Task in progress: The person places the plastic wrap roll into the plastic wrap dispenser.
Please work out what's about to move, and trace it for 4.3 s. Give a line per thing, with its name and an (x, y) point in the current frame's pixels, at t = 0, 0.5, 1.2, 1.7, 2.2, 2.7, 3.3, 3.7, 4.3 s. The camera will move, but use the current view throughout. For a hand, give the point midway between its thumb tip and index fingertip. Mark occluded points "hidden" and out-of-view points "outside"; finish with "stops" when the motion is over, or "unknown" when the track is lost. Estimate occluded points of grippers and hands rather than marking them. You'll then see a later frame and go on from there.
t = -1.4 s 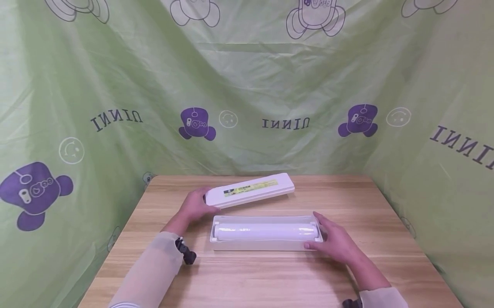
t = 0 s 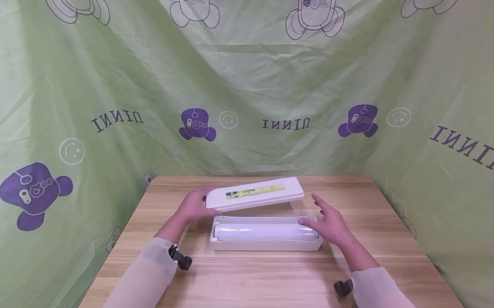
white dispenser lid with yellow-green label: (255, 193) (259, 196) (263, 202) (266, 204) (267, 206) (265, 210) (266, 213) (267, 216) (267, 221)
left hand: (216, 201) (219, 204) (222, 207) (223, 208) (224, 210) (222, 213) (222, 217) (222, 220) (222, 225)
right hand: (308, 208) (306, 202) (305, 201) (307, 205) (309, 207) (308, 211) (309, 215) (310, 218) (311, 221)

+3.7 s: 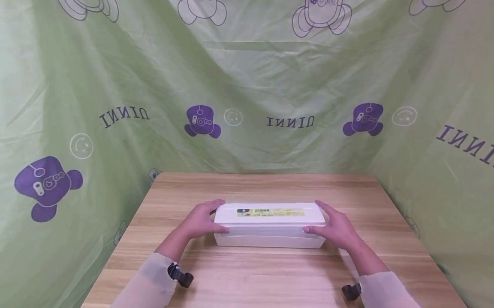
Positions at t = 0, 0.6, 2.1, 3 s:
right hand: (313, 215) (314, 219) (310, 228) (310, 229)

